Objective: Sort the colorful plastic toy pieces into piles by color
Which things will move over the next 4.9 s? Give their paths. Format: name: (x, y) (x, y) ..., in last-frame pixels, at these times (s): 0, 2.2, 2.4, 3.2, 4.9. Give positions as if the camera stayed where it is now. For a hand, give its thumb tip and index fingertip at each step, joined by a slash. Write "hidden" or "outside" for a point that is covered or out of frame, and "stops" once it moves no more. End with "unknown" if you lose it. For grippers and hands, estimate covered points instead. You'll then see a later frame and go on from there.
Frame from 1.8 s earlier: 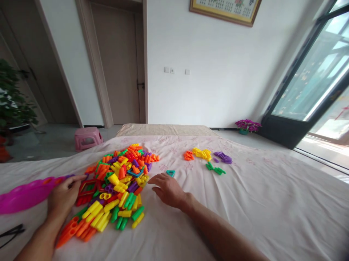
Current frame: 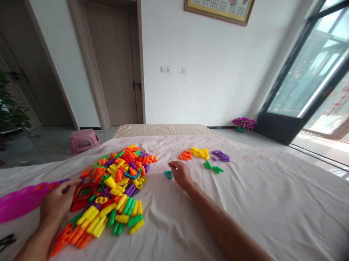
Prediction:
right hand: (173, 168)/(168, 166) (209, 154)/(208, 150) (179, 160)/(177, 157) (147, 193)/(141, 192) (213, 157)/(210, 155)

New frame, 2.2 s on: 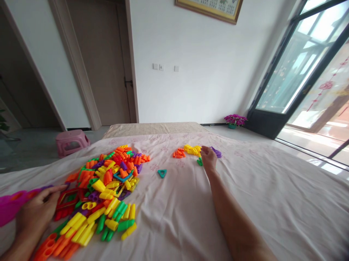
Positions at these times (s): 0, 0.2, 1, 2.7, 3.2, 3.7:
right hand: (201, 151)/(201, 147) (172, 158)/(170, 155) (139, 194)/(132, 193) (206, 153)/(203, 152) (205, 156)/(201, 153) (163, 171)/(162, 171)

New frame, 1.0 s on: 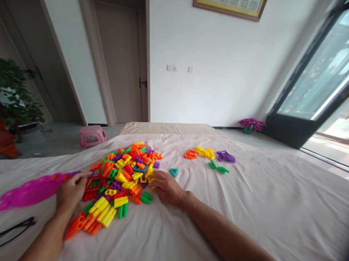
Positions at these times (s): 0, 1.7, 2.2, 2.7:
right hand: (154, 188)/(147, 187) (219, 157)/(215, 155) (218, 160)/(213, 156) (176, 170)/(175, 169)

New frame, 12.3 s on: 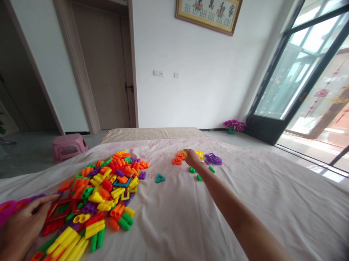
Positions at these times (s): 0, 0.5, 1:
right hand: (189, 157)/(184, 152) (186, 161)/(181, 154) (159, 171)/(154, 168)

